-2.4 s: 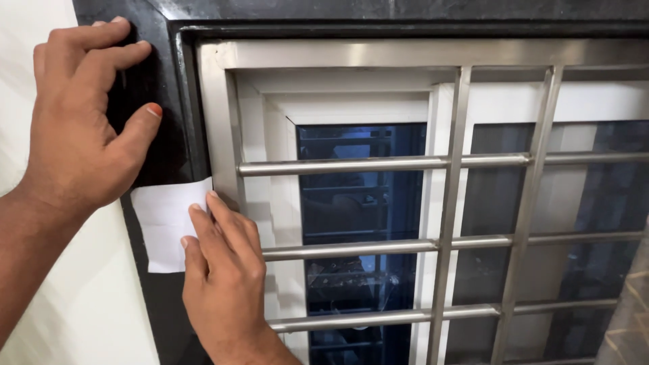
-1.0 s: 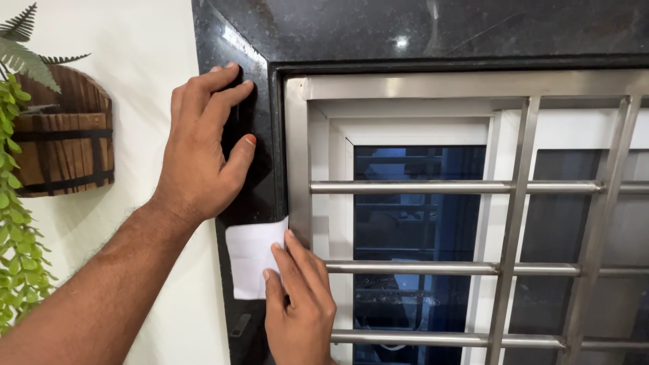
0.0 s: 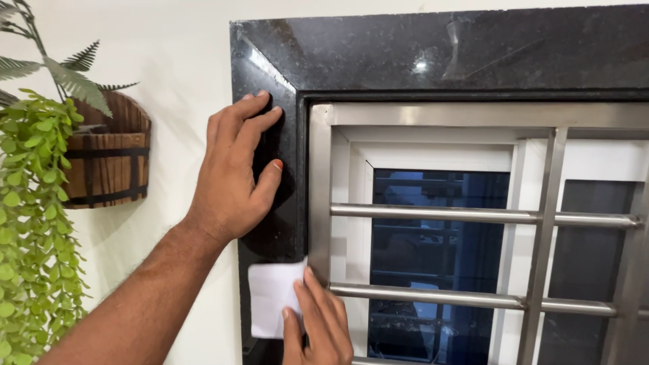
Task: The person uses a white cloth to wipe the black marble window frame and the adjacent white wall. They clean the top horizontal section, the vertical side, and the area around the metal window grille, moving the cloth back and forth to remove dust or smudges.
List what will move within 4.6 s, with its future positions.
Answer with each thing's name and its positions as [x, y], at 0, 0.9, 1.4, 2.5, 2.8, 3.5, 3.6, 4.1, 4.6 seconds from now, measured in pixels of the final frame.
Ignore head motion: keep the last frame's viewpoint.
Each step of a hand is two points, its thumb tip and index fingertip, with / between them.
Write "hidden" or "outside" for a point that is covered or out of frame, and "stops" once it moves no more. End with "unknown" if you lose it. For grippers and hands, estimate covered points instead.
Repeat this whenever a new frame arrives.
folded white cloth: [276, 299] [275, 302] [279, 305] [280, 316] [279, 333] [277, 295] [275, 296] [273, 290] [269, 295]
left hand: [272, 166]/[276, 110] [271, 167]/[273, 111] [271, 168]/[272, 111] [272, 174]/[270, 114] [274, 172]/[272, 113] [237, 299]/[233, 268] [242, 344]/[245, 315] [277, 337]/[279, 301] [268, 330]/[270, 303]
right hand: [290, 313]/[298, 284] [288, 317]/[299, 287] [289, 315]/[301, 285] [292, 330]/[303, 300] [293, 343]/[304, 313] [285, 310]/[298, 283] [284, 313]/[295, 286] [292, 317]/[286, 295] [290, 322]/[286, 298]

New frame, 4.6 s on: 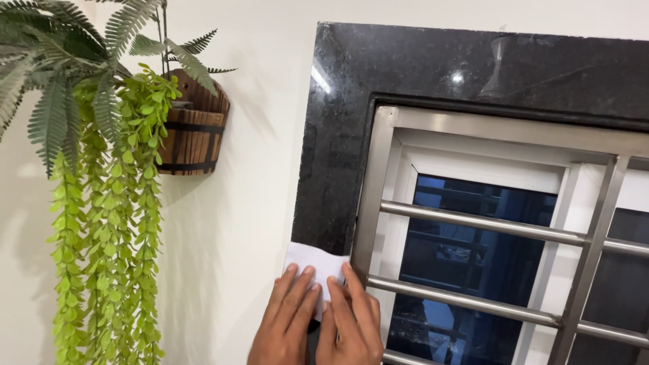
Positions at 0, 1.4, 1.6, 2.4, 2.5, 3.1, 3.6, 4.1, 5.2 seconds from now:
folded white cloth: [315, 276] [313, 234] [314, 225] [321, 187] [320, 188] [323, 148] [323, 186] [317, 225] [305, 275]
left hand: [310, 308]/[315, 283] [323, 271]/[319, 237] [323, 263]/[323, 226] [329, 233]/[331, 188] [329, 231]/[330, 187] [336, 196]/[342, 147] [331, 233]/[341, 189] [336, 259]/[336, 225] [323, 307]/[321, 274]
right hand: [332, 303]/[331, 280] [335, 255]/[340, 227] [335, 247]/[340, 220] [338, 210]/[343, 187] [338, 209]/[343, 186] [347, 174]/[350, 145] [349, 216]/[350, 182] [345, 250]/[344, 220] [328, 318]/[327, 282]

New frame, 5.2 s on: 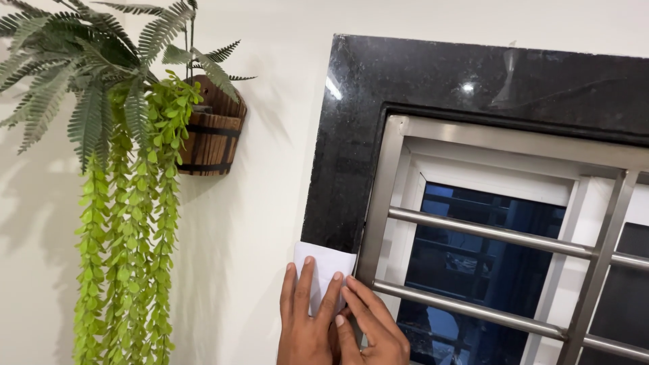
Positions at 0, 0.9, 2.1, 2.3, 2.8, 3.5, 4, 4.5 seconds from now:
folded white cloth: [323, 277] [322, 279] [322, 315] [324, 290] [323, 304] [317, 347] [322, 349] [323, 349]
left hand: [340, 309]/[340, 276] [337, 312]/[339, 276] [340, 346]/[334, 311] [350, 326]/[338, 291] [345, 344]/[340, 311] outside/[323, 345] outside/[319, 344] outside/[305, 339]
right hand: [345, 320]/[345, 284] [334, 316]/[345, 278] [346, 357]/[351, 328] [359, 359]/[366, 331] [357, 356]/[364, 330] [341, 364]/[346, 347] outside/[347, 350] outside/[348, 352]

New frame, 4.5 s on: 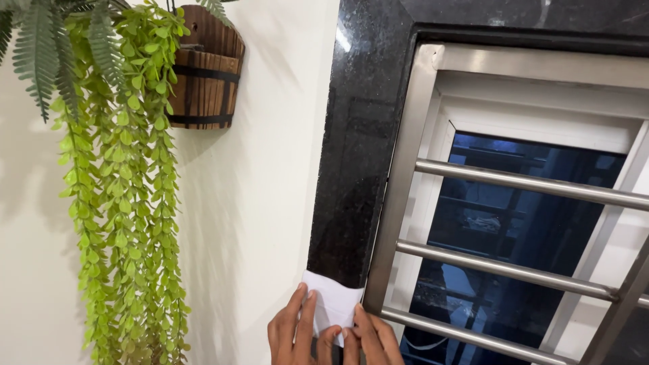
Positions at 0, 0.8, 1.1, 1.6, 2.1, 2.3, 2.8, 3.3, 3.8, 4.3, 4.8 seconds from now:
folded white cloth: [331, 306] [320, 341] [319, 329] [316, 337] [311, 359] outside [317, 364] [315, 348] [314, 344] [309, 360] [316, 334]
left hand: [334, 326]/[311, 297] [314, 340]/[294, 315] [310, 326]/[290, 305] [305, 335]/[289, 310] [296, 357]/[286, 333] outside/[287, 346] outside/[292, 348] [300, 362]/[288, 330] [298, 361]/[289, 327] outside/[284, 340] [305, 348]/[289, 313]
right hand: [347, 330]/[357, 307] [339, 341]/[352, 325] [340, 332]/[353, 318] [335, 342]/[347, 325] outside/[343, 350] outside/[345, 364] outside/[348, 363] outside/[348, 346] [329, 364]/[344, 344] outside/[339, 358] [329, 353]/[348, 332]

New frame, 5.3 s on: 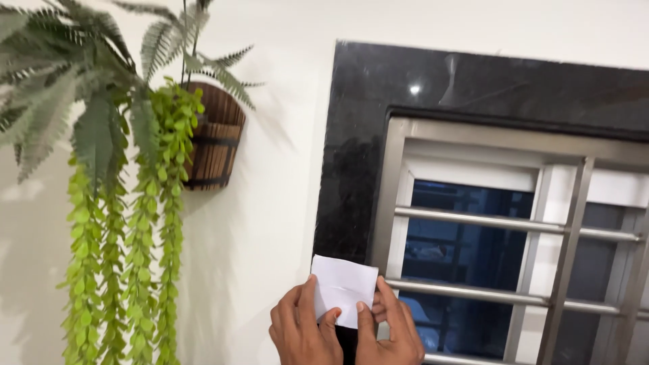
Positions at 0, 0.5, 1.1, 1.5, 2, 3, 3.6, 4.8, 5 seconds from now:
folded white cloth: [344, 290] [417, 207] [455, 155] [469, 147] [484, 141] [500, 137] [530, 136] [544, 144] [548, 145]
left hand: [334, 310]/[310, 275] [410, 236]/[393, 198] [443, 175]/[443, 138] [432, 172]/[448, 139] [452, 176]/[466, 146] [448, 171]/[454, 141] [445, 170]/[449, 143] [434, 168]/[441, 142] [433, 170]/[440, 144]
right hand: [362, 308]/[381, 280] [443, 215]/[460, 187] [477, 164]/[489, 155] [477, 176]/[475, 145] [501, 167]/[493, 140] [510, 147]/[505, 135] [544, 145]/[537, 136] [560, 147]/[553, 140] [563, 148]/[554, 141]

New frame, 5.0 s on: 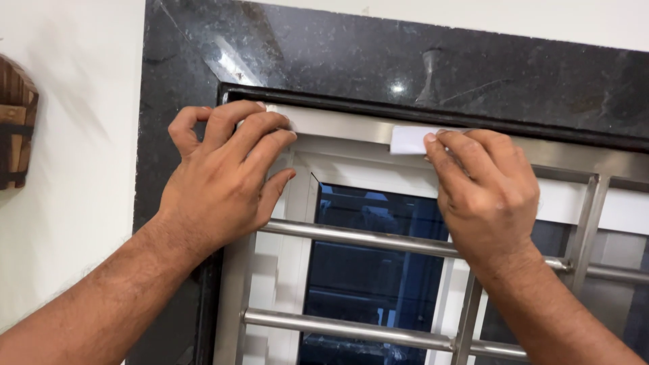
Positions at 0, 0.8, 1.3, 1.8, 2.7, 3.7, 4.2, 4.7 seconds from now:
folded white cloth: [420, 142] [430, 132] [398, 124] [328, 112] [317, 113] [279, 133] [279, 124] [273, 140]
left hand: [287, 173]/[287, 138] [291, 167]/[294, 133] [257, 152]/[276, 116] [225, 167]/[239, 108] [225, 165]/[233, 101] [245, 146]/[247, 100] [249, 135]/[254, 123] [202, 140]/[213, 96]
right hand: [438, 146]/[426, 137] [450, 141]/[444, 129] [421, 145]/[409, 121] [351, 132]/[339, 109] [338, 134]/[324, 106] [297, 129]/[295, 114] [283, 153]/[266, 127] [260, 179]/[249, 142]

